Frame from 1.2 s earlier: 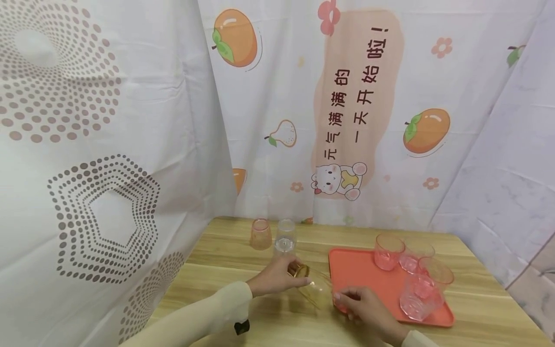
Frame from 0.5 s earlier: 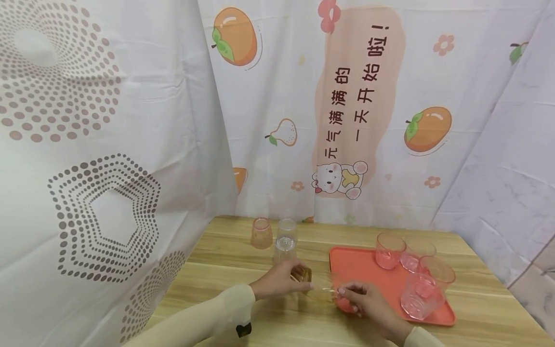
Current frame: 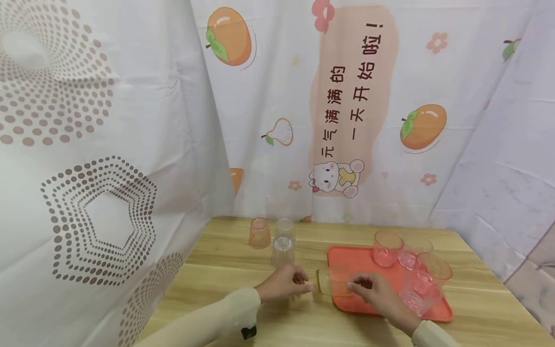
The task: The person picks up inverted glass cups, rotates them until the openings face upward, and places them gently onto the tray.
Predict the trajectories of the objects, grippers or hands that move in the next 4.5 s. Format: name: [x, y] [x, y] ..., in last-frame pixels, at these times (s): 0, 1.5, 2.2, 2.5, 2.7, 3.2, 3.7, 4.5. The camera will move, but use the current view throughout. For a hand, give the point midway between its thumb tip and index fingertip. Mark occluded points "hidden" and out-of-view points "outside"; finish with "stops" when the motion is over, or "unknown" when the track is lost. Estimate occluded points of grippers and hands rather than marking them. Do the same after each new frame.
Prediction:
amber glass cup: [335, 281] [363, 262] [378, 265] [381, 267] [384, 268] [386, 268] stops
left hand: [309, 290] [329, 301] [331, 304] stops
right hand: [346, 288] [372, 273] [386, 272] [389, 277] [392, 278] [391, 278] [384, 271] [359, 300]

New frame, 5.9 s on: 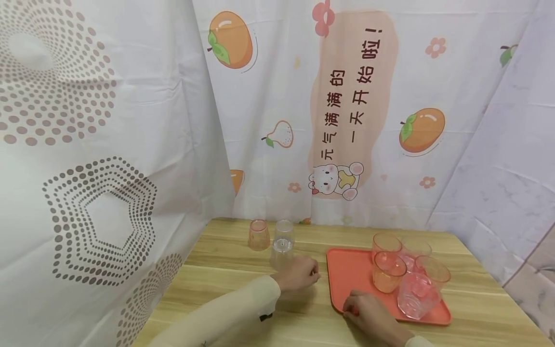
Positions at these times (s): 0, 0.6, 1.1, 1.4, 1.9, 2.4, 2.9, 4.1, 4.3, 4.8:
clear ribbed glass cup: [282, 253] [284, 255] [285, 254] [285, 255] [285, 255] [283, 255] [285, 258] [306, 270] [308, 272] [315, 277]
left hand: [316, 279] [290, 248] [286, 249] [286, 249] [286, 249] [283, 250] [286, 251] [306, 268] [310, 271] [314, 276]
right hand: [343, 321] [344, 319] [344, 319] [344, 320] [343, 319] [343, 319] [343, 320] [342, 321] [342, 321] [335, 310]

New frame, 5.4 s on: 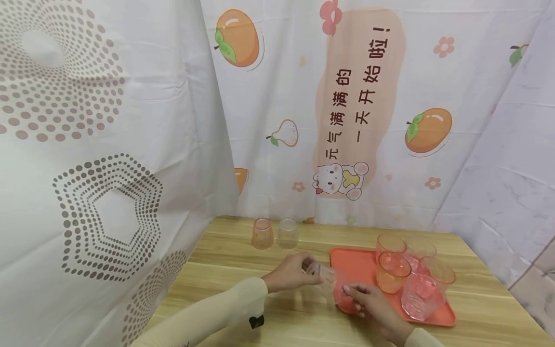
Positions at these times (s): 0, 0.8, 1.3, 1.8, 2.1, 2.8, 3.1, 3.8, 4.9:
clear ribbed glass cup: [329, 279] [340, 276] [346, 267] [348, 259] [350, 254] [358, 251] stops
left hand: [319, 277] [317, 291] [323, 305] [329, 303] [332, 302] stops
right hand: [342, 293] [353, 278] [356, 272] [358, 264] [360, 259] [363, 255] [365, 255] [365, 257] [361, 258]

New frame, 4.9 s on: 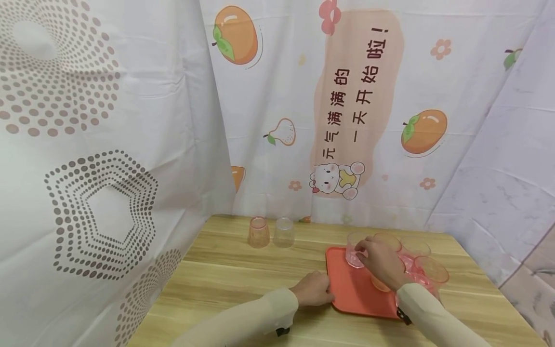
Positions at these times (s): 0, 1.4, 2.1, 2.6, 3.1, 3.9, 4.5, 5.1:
left hand: [329, 303] [328, 301] [326, 300] [308, 273] [286, 249] [254, 225] [250, 228] [258, 228]
right hand: [357, 257] [341, 309] [338, 316] stops

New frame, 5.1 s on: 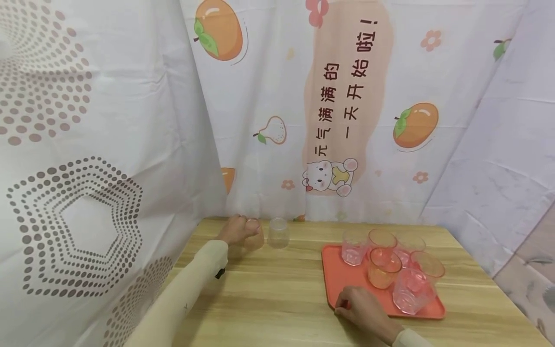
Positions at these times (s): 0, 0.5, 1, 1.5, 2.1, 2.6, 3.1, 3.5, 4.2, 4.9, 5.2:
pink glass cup: [253, 234] [251, 236] [249, 240] [255, 242] [267, 254] [277, 264] [285, 278] [294, 286] [312, 286] [321, 281] [329, 273]
left hand: [251, 231] [251, 234] [249, 236] [257, 241] [267, 251] [279, 260] [289, 271] [296, 280] [301, 278] [303, 287] [304, 295]
right hand: [336, 317] [336, 317] [336, 318] [336, 318] [336, 318] [336, 318] [336, 318] [335, 318] [326, 299] [333, 285] [338, 281]

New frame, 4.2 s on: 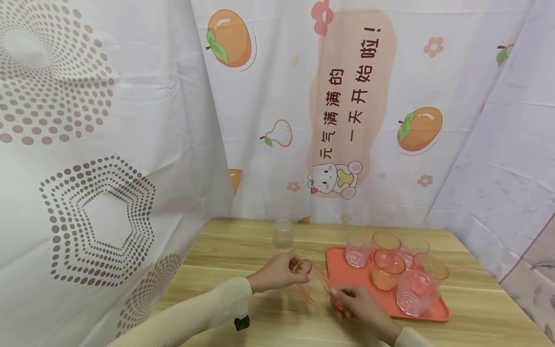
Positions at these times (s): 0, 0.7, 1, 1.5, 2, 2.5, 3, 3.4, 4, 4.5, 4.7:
pink glass cup: [316, 283] [325, 279] [332, 271] [340, 264] stops
left hand: [306, 275] [308, 284] [308, 293] [321, 305] [327, 306] stops
right hand: [330, 297] [337, 283] [342, 279] [345, 274] [344, 273] [342, 272] [340, 269] [339, 267] [344, 288] [338, 311] [339, 315]

